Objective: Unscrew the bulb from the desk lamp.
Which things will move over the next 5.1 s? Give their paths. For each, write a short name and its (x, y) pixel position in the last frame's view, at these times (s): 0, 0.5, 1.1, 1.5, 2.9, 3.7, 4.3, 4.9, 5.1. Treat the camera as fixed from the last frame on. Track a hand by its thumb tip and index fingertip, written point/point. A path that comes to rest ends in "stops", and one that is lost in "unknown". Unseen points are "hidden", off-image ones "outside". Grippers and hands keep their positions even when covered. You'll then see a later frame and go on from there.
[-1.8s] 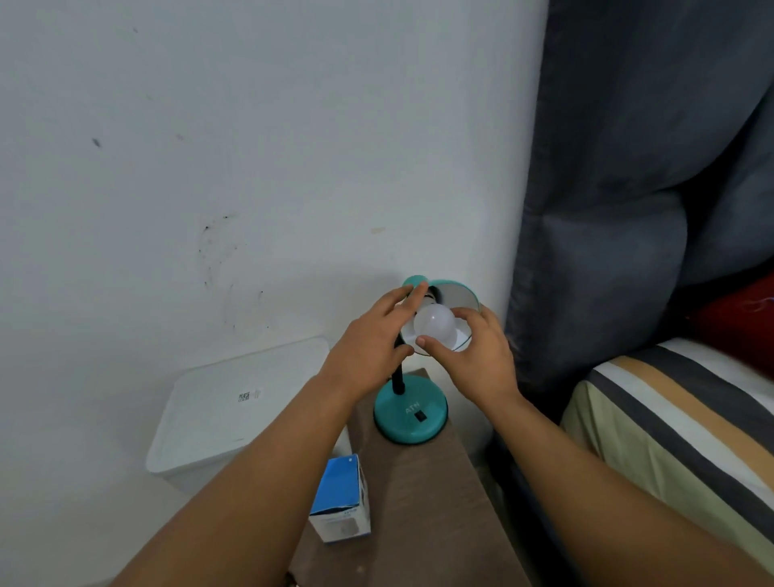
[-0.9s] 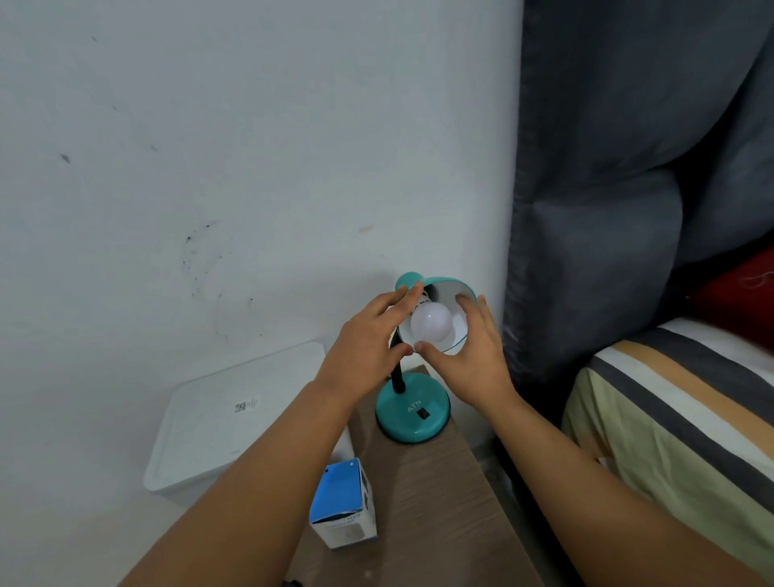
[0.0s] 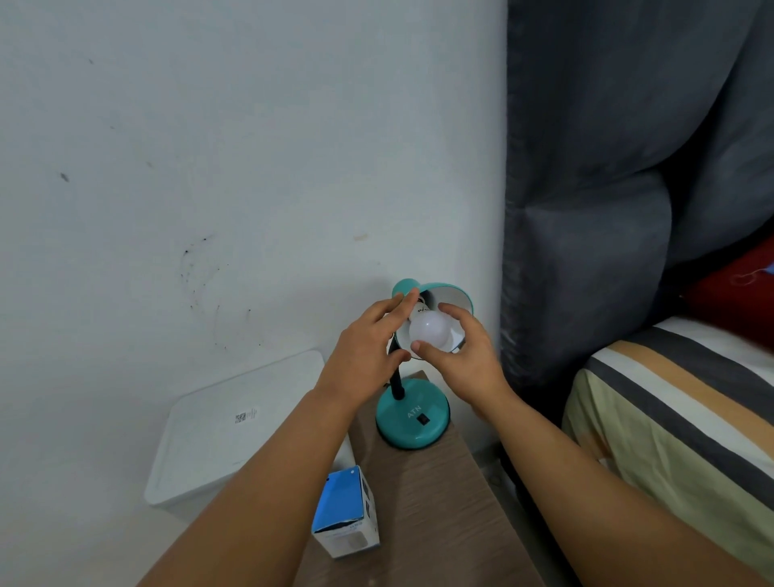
white light bulb: (428, 327) (429, 323) (416, 328) (420, 330) (415, 334) (414, 335) (418, 336) stops
left hand: (409, 353)/(412, 287) (406, 352)/(412, 286) (393, 353)/(396, 288) (395, 355)/(399, 293) (393, 357)/(398, 296) stops
right hand: (414, 342)/(440, 306) (416, 333)/(442, 310) (399, 341)/(426, 310) (400, 347)/(431, 313) (398, 351)/(440, 309) (401, 356)/(432, 315) (399, 347)/(424, 337) (402, 349)/(431, 330) (414, 360)/(435, 317)

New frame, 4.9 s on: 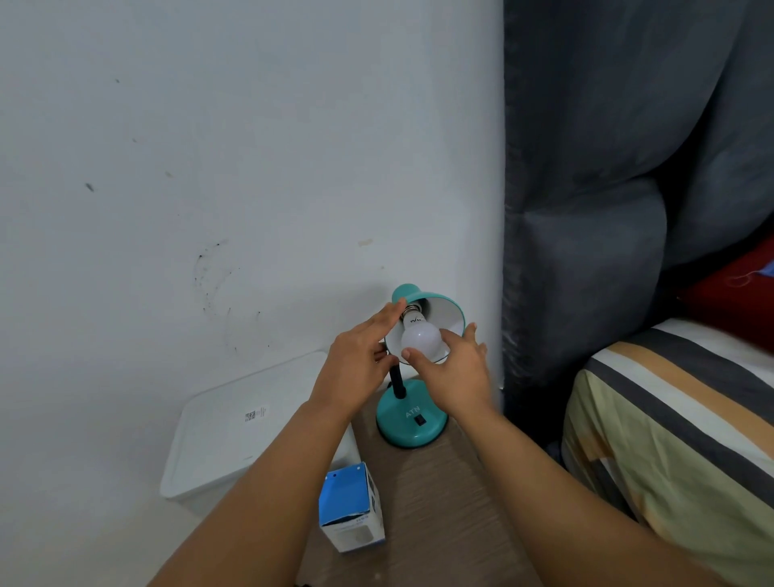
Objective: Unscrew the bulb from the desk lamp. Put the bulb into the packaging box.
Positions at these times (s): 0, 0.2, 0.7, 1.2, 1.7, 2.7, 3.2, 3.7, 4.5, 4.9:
white light bulb: (421, 335) (425, 337) (446, 358) (466, 501) (435, 517) (400, 529) stops
left hand: (396, 359)/(403, 297) (395, 361)/(405, 298) (410, 365)/(400, 296) (402, 527)/(384, 475) outside/(330, 547) (378, 520)/(321, 508) (373, 518)/(340, 511) (375, 520)/(339, 515) (374, 521)/(323, 503) (369, 517)/(311, 494)
right hand: (406, 349)/(433, 331) (417, 359)/(437, 318) (433, 378)/(462, 339) (456, 524)/(476, 476) (425, 537)/(444, 494) (361, 506)/(361, 470) (356, 502)/(357, 466) (349, 457)/(351, 452) (355, 476)/(339, 465) (346, 498)/(340, 464)

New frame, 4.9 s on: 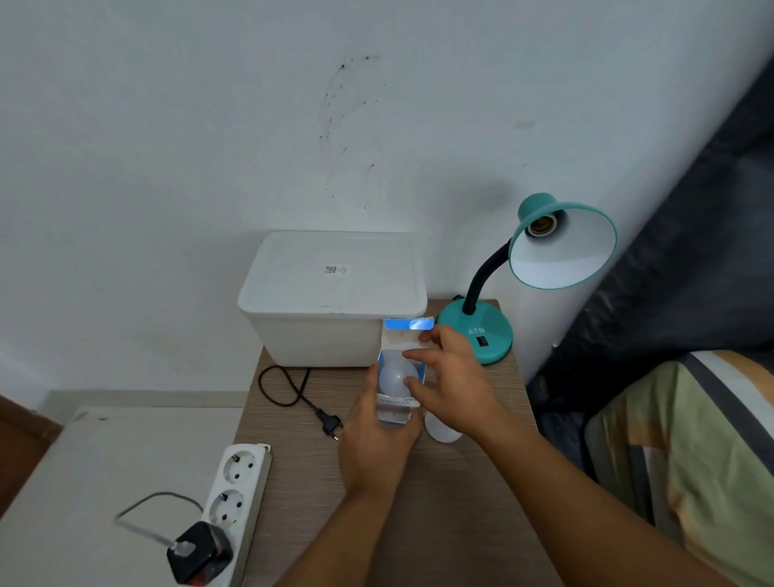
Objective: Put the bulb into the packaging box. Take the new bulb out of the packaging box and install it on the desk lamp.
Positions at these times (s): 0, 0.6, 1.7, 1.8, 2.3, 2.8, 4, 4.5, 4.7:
white light bulb: (397, 376) (398, 381) (476, 378) (480, 381) (508, 382) (524, 389) (575, 258) (566, 251) (559, 250)
blue and white bulb box: (398, 386) (400, 387) (401, 391) (402, 393) (401, 394) (403, 397) (432, 389) stops
left hand: (425, 404)/(371, 362) (427, 406)/(373, 359) (406, 391)/(395, 377) (394, 381)/(394, 379) (386, 380)/(384, 364) (388, 381)/(372, 357) (519, 289)/(554, 198) (530, 276)/(573, 194) (530, 276)/(575, 195)
right hand: (404, 379)/(404, 348) (392, 392)/(412, 365) (476, 394)/(483, 365) (481, 396)/(489, 368) (513, 398)/(526, 357) (509, 415)/(538, 365) (553, 282)/(595, 245) (543, 271)/(583, 230) (539, 275)/(578, 231)

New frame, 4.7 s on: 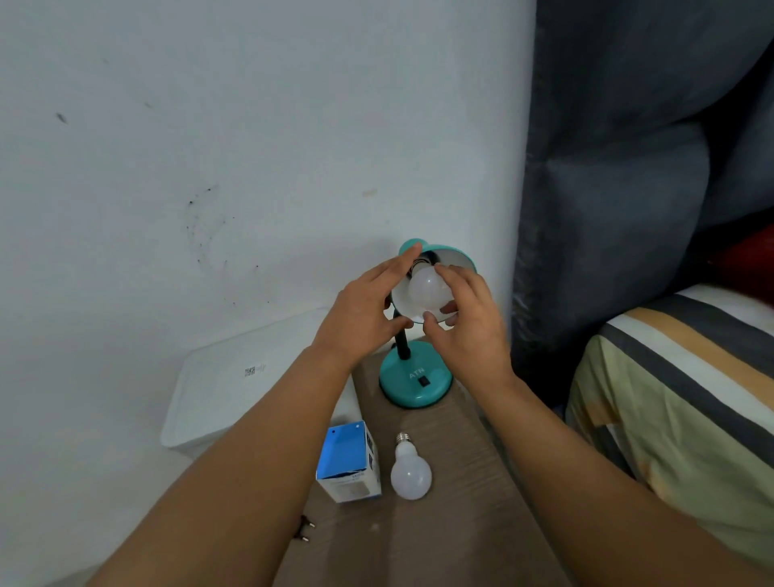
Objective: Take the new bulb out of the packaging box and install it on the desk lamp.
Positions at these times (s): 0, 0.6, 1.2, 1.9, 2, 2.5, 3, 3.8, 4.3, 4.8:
right hand: (423, 315)/(437, 268) (420, 311)/(442, 270) (419, 306)/(446, 274) (420, 306)/(436, 267) (424, 299)/(443, 268) (421, 302)/(450, 270) (419, 307)/(445, 271) stops

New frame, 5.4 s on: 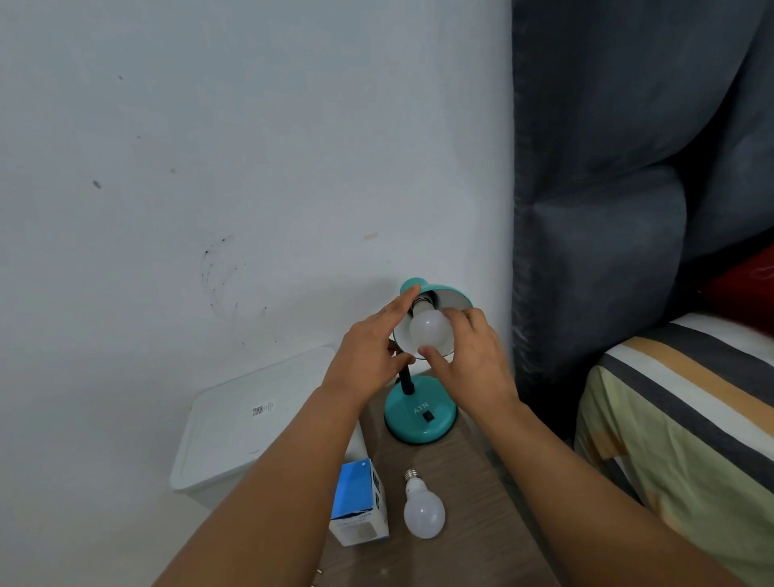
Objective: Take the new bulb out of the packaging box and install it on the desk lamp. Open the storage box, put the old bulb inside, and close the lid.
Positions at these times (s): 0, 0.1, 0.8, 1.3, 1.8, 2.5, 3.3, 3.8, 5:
white storage box lid: (261, 410) (261, 410) (261, 410) (261, 410) (261, 410) (261, 410) (263, 410) (256, 398) outside
left hand: (414, 353)/(414, 285) (414, 352)/(415, 285) (413, 353)/(415, 286) (414, 353)/(415, 286) (423, 364)/(412, 280) (278, 455)/(246, 403) (227, 469)/(180, 428) (211, 470)/(152, 424) outside
right hand: (423, 345)/(444, 307) (421, 340)/(450, 306) (419, 338)/(445, 308) (420, 341)/(441, 306) (423, 350)/(447, 304) (330, 456)/(338, 394) (292, 452)/(329, 367) (280, 448)/(321, 355) outside

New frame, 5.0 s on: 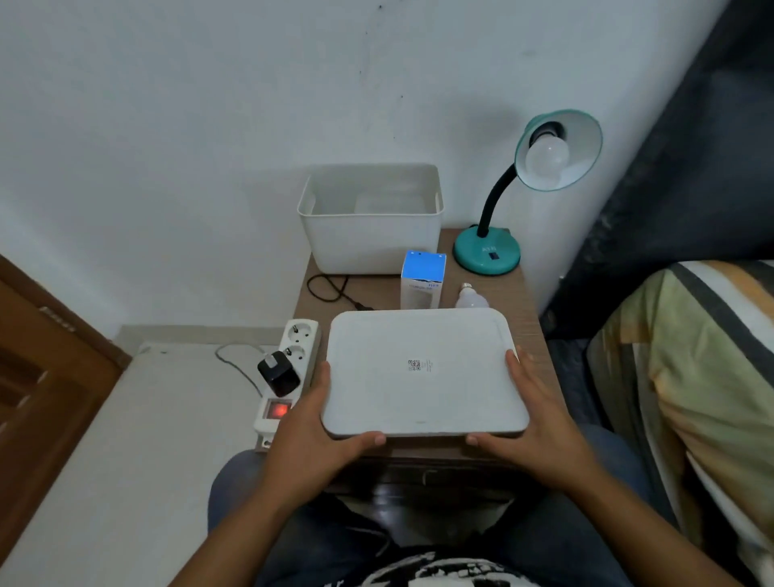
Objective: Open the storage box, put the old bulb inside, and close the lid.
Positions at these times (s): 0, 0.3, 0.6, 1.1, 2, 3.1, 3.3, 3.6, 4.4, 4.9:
white light bulb: (472, 301) (472, 301) (472, 301) (472, 301) (473, 307) (416, 187) (411, 201) (411, 206) stops
white storage box lid: (421, 369) (426, 393) (426, 401) (424, 405) (433, 412) (433, 412) (433, 412) (433, 412) (433, 412) (428, 401)
left hand: (383, 435)/(324, 354) (390, 459)/(339, 381) (391, 465)/(342, 391) (391, 455)/(343, 394) (348, 232)/(295, 208) (328, 218)/(300, 205) (329, 218)/(302, 203) (329, 218)/(302, 204) (361, 331)/(341, 291) (386, 444)/(343, 382)
right hand: (468, 441)/(511, 343) (471, 465)/(511, 372) (469, 469)/(509, 382) (463, 469)/(501, 383) (460, 315)/(475, 280) (407, 200)/(413, 170) (403, 211)/(407, 185) (406, 216)/(407, 190) (465, 324)/(473, 289) (481, 437)/(494, 386)

